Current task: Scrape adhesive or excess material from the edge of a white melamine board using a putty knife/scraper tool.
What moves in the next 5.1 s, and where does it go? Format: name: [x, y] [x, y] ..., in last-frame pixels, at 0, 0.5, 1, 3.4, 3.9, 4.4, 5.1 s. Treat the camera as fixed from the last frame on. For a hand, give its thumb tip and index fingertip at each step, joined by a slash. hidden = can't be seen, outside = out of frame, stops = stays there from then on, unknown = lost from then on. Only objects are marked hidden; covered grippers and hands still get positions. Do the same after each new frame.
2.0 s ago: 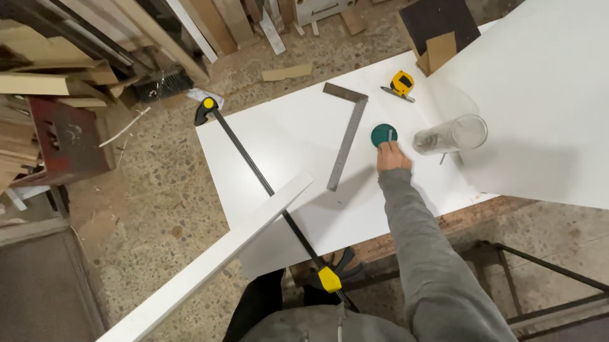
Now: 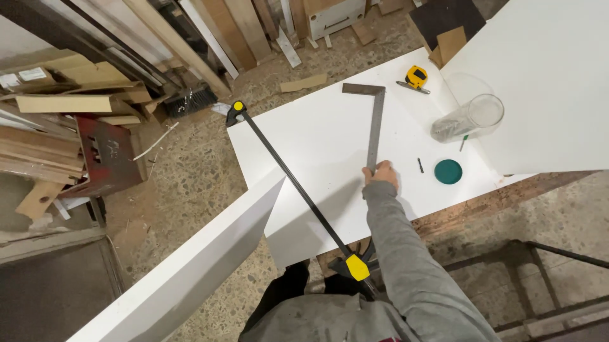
white melamine board: hidden hidden [137, 324] hidden [377, 321] [308, 211] [310, 180]
metal try square: [376, 123] [399, 134] [402, 139] stops
right hand: [362, 171]/[379, 169] [393, 189]/[410, 189] [342, 246]/[358, 231] outside [460, 286]/[371, 229] [363, 258]/[358, 234] [346, 246]/[348, 252]

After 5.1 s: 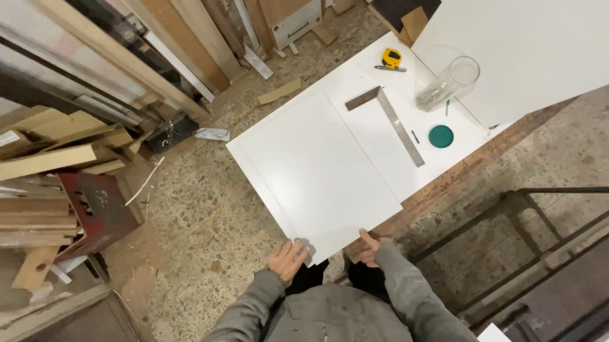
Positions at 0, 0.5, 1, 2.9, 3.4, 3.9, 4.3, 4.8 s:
white melamine board: [319, 176] [315, 164] stops
putty knife: hidden hidden hidden outside [569, 134] [445, 164] [395, 176] [372, 168]
left hand: [298, 258]/[307, 247] [444, 219]/[458, 205] [584, 229]/[597, 214] outside outside [444, 226]/[429, 219] [362, 205]/[340, 166] [359, 206]/[332, 165]
right hand: [366, 231]/[368, 238] [538, 235]/[532, 235] outside/[592, 273] outside outside/[587, 124] [472, 172]/[453, 160] [406, 191]/[399, 175] [382, 190]/[378, 173]

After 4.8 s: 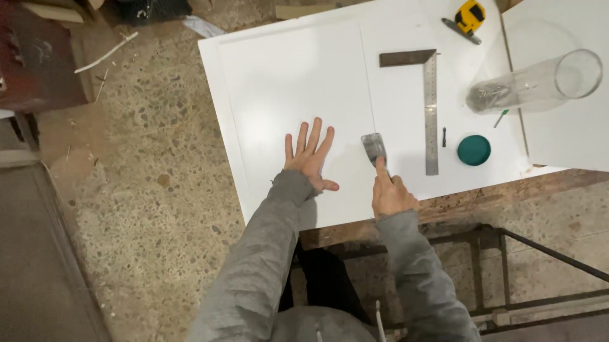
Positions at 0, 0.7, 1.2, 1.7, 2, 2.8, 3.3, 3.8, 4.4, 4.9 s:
putty knife: [377, 155] [379, 151] [378, 158] [382, 143] [380, 156] [385, 145] [383, 128] [379, 111] [376, 75] [372, 46]
right hand: [375, 187]/[381, 163] [378, 180]/[382, 158] [378, 178]/[383, 156] [378, 173]/[383, 151] [379, 176]/[385, 154] [384, 170]/[389, 148] [381, 158]/[386, 136] [379, 136]/[383, 114] [375, 104]/[379, 81] [372, 77]/[376, 55]

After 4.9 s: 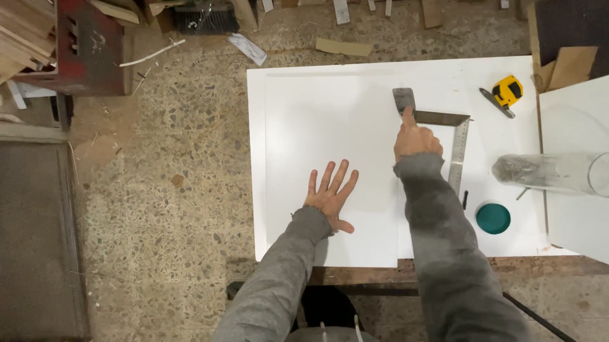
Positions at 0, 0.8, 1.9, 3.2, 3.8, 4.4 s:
putty knife: [406, 106] [407, 262] [396, 266] [396, 223] [399, 212] [403, 198]
right hand: [402, 134]/[408, 115] [404, 289]/[412, 267] [393, 288]/[399, 267] [394, 246]/[400, 228] [395, 232]/[403, 213] [399, 231]/[407, 210]

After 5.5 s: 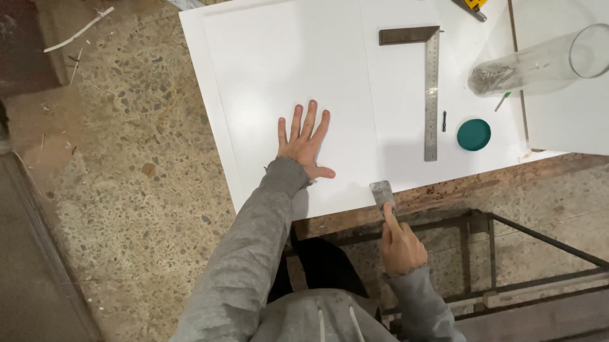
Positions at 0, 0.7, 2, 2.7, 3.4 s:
putty knife: [385, 201] [370, 239] [321, 217] [328, 217] [347, 214]
left hand: [335, 181]/[326, 111] [314, 189]/[326, 123] [315, 161]/[348, 132] stops
right hand: [386, 225]/[389, 203] [358, 260]/[378, 243] [298, 220]/[320, 218] [310, 219]/[329, 217] [326, 216]/[347, 215]

